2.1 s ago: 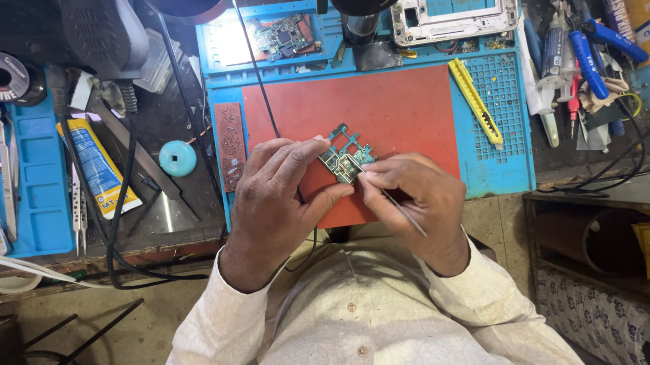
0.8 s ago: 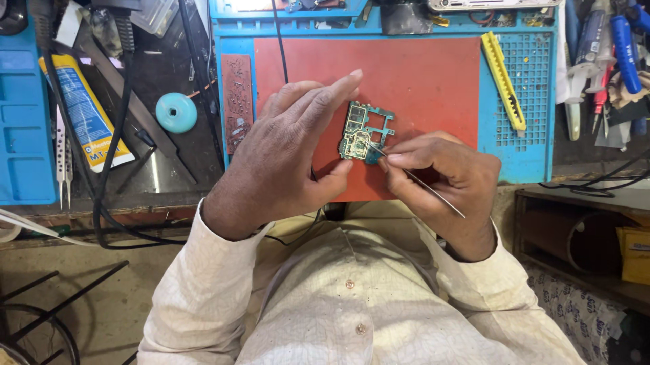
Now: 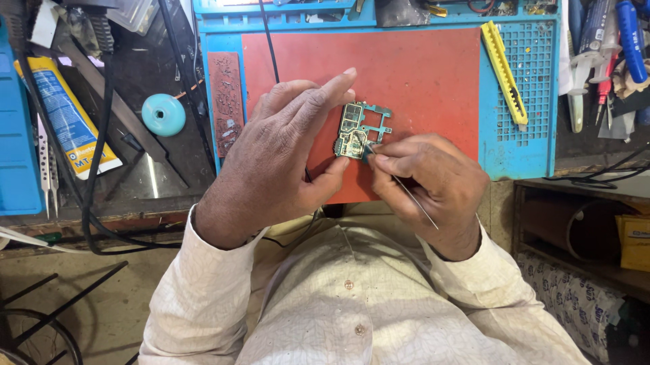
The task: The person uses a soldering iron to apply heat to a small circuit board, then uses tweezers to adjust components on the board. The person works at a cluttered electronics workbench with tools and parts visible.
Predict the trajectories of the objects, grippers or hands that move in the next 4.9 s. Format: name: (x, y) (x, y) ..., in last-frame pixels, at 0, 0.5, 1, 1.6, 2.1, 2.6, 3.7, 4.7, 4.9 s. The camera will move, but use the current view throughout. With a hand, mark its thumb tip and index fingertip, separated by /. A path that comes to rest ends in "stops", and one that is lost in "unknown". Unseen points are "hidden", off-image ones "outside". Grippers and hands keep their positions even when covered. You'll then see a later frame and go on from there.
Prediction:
small green circuit board: (361, 131) (360, 132) (359, 134) (360, 135) (362, 136) (363, 139) (376, 148) (382, 160) (373, 148)
thin metal hand tool: (400, 184) (394, 187) (403, 181) (402, 183) (403, 185) (414, 176) (459, 195) (493, 185) (483, 187)
left hand: (341, 164)/(349, 68) (342, 163)/(351, 72) (342, 163)/(350, 75) (343, 163)/(351, 81) (343, 167)/(353, 84) (342, 166)/(354, 86) (375, 203)/(364, 126) (351, 188)/(408, 119) (370, 179)/(388, 101)
right hand: (373, 166)/(384, 163) (370, 167)/(382, 166) (376, 167)/(382, 162) (381, 167)/(384, 163) (380, 174)/(383, 166) (386, 172)/(386, 164) (420, 190)/(433, 187) (461, 178)/(475, 171) (453, 179)/(463, 169)

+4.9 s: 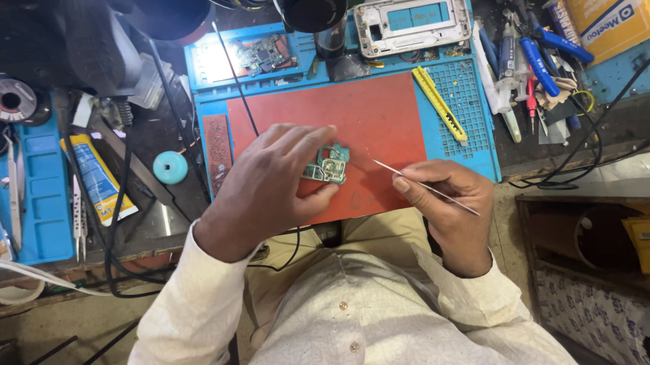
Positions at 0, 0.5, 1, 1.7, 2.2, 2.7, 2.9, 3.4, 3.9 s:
small green circuit board: (325, 164) (317, 161) (313, 156) stops
thin metal hand tool: (426, 188) (386, 194) (384, 174) (372, 183) (366, 186) (371, 175) (369, 175) (361, 183) (368, 175)
left hand: (327, 189)/(328, 127) (324, 190)/(297, 127) (317, 183)/(294, 119) stops
right hand: (401, 184)/(407, 175) (366, 187)/(367, 176) (363, 167)/(365, 158) (349, 174)/(349, 164) stops

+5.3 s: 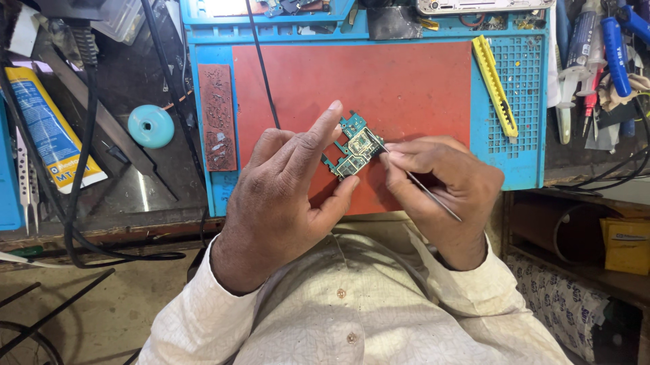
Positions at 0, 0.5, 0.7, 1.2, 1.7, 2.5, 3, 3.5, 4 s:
thin metal hand tool: (414, 178) (401, 191) (404, 191) (412, 184) (403, 187) (404, 188) (397, 195) (406, 190) (408, 190)
right hand: (391, 172)/(390, 163) (388, 174)/(388, 162) (390, 171)/(390, 160) (388, 170)/(390, 162) (387, 167)/(389, 161) (386, 170)/(390, 162) (378, 179)/(383, 171) (380, 177)/(384, 169) (380, 182)/(386, 175)

